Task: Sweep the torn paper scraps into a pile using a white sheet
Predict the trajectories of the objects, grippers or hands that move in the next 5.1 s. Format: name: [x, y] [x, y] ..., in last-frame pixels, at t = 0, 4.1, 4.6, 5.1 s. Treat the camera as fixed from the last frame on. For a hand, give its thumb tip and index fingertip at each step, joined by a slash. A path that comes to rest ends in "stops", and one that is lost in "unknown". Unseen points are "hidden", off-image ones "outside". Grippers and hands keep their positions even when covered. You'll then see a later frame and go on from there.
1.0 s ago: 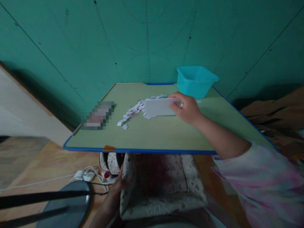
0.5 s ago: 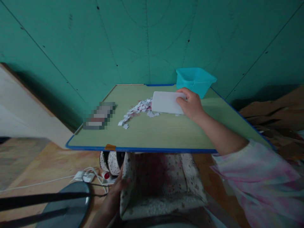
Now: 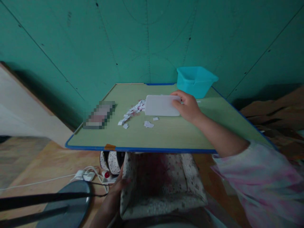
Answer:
white sheet: [162, 106] [166, 106] [176, 101] [174, 105]
right hand: [173, 102]/[169, 98] [176, 98]/[173, 97] [182, 91]/[181, 91] [179, 94]/[178, 95]

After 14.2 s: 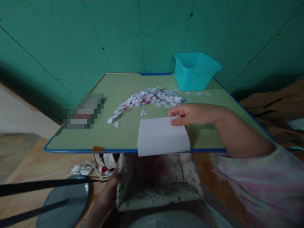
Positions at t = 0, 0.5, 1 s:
white sheet: [163, 136] [168, 109] [174, 107]
right hand: [173, 123]/[173, 124] [174, 96]/[175, 97] [181, 93]/[184, 95]

